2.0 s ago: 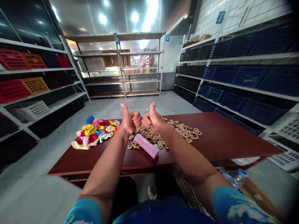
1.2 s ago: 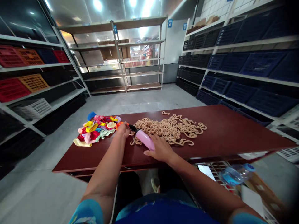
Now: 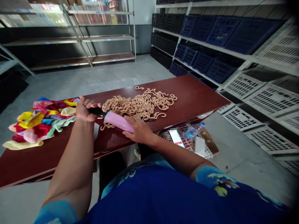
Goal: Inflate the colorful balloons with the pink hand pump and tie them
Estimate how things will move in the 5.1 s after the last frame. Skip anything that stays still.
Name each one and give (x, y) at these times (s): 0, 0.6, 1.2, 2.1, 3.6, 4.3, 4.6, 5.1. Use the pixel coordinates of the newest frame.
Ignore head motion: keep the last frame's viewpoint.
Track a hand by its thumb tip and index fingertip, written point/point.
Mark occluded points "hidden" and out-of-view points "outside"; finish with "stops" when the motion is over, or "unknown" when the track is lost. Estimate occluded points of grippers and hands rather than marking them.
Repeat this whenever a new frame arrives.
pink hand pump: (117, 121) (122, 116) (105, 92) (112, 96) (111, 92) (118, 85) (116, 88) (115, 89)
orange balloon: (78, 101) (41, 92) (44, 102) (50, 98) outside outside (22, 54) outside
left hand: (80, 95)/(84, 107) (58, 84)/(63, 96) (54, 89)/(65, 96) (66, 86)/(80, 95) (41, 70)/(56, 71) (38, 42)/(30, 42) (82, 71)/(78, 71) (15, 54)/(10, 57)
right hand: (124, 133)/(125, 117) (133, 126)/(129, 111) (119, 96)/(117, 89) (122, 100)/(122, 95) (121, 97)/(120, 91) (124, 93)/(125, 89) (123, 96)/(123, 90) (122, 96)/(122, 90)

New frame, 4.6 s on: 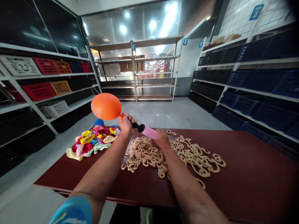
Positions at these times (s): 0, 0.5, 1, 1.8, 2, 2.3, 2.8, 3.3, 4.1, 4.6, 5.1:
orange balloon: (106, 106) (70, 97) (103, 114) (94, 114) (103, 111) (70, 101) (99, 110) (65, 94) (68, 103) (95, 109) (56, 98)
left hand: (130, 116)/(127, 117) (104, 107)/(101, 108) (127, 121)/(125, 121) (123, 118)/(121, 118) (126, 119)/(124, 119) (109, 109)/(106, 108) (127, 117)/(125, 118) (107, 107)/(104, 107) (110, 110)/(107, 110) (126, 116)/(124, 116) (107, 107)/(104, 106)

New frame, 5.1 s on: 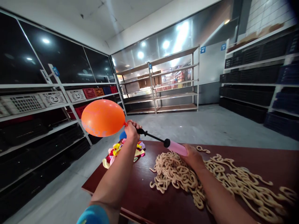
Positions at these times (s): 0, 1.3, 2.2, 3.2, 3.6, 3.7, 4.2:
orange balloon: (103, 118) (127, 119) (132, 114) (130, 119) (104, 121) (103, 120) (124, 123)
left hand: (136, 123)/(133, 122) (151, 130)/(149, 129) (153, 129)/(151, 129) (152, 130)/(150, 131) (139, 125)/(136, 125) (138, 125)/(136, 125) (151, 131)/(149, 131)
right hand: (182, 153)/(182, 148) (179, 155)/(180, 150) (178, 155)/(179, 149) (179, 153)/(179, 148) (181, 152)/(180, 146) (181, 153)/(180, 147) (175, 155)/(178, 144)

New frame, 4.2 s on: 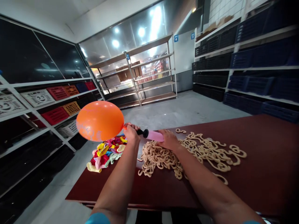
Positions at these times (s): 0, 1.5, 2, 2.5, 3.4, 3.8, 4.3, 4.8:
pink hand pump: (154, 136) (203, 145) stops
orange balloon: (100, 121) (140, 118) (169, 111) (158, 115) (145, 117) (130, 125) (132, 119) (132, 122)
beige tying cord: hidden hidden hidden hidden (153, 137) (147, 142) (146, 135) (143, 137)
left hand: (132, 124)/(130, 125) (154, 145)/(154, 143) (153, 141)/(154, 144) (152, 140)/(152, 144) (143, 138)/(145, 141) (145, 138)/(147, 141) (140, 138)/(144, 140) unknown
right hand: (158, 142)/(159, 131) (150, 144)/(148, 140) (155, 135)/(154, 136) (151, 137)/(149, 139) (154, 136)/(157, 137) (147, 142)/(150, 142) (145, 132)/(147, 132) (119, 140)/(112, 131)

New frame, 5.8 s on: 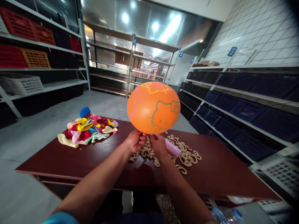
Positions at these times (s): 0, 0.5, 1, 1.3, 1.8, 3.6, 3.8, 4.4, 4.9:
orange balloon: (154, 108) (160, 124) (161, 128) (161, 127) (164, 128) (150, 117) (149, 116) (139, 116) (139, 116)
beige tying cord: (144, 130) (150, 135) (155, 138) (157, 140) (157, 139) (155, 131) (149, 122) hidden hidden
left hand: (146, 132)/(144, 132) (151, 134)/(151, 140) (154, 139)/(154, 145) (157, 140)/(156, 147) (159, 138)/(156, 144) (154, 135)/(154, 137) (148, 122)/(148, 125) unknown
right hand: (149, 134)/(147, 135) (157, 144)/(153, 142) (158, 142)/(158, 142) (159, 142)/(161, 144) (163, 140)/(160, 142) (158, 130)/(158, 130) (154, 132)/(156, 130) (151, 136)/(152, 133) (151, 137)/(150, 135)

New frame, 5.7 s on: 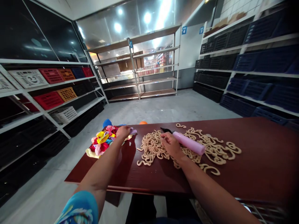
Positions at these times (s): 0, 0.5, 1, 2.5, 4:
pink hand pump: (187, 142) (187, 142) (187, 142) (170, 158) (158, 133)
lavender balloon: (133, 132) (150, 148) (152, 144) (131, 136) (121, 123)
left hand: (131, 130)/(130, 130) (148, 140)/(148, 141) (138, 139)/(142, 143) (130, 129)/(130, 128) (132, 116)/(130, 113)
right hand: (162, 139)/(161, 137) (149, 148)/(152, 134) (151, 139)/(150, 140) (182, 168)/(178, 153) (167, 138)/(166, 131)

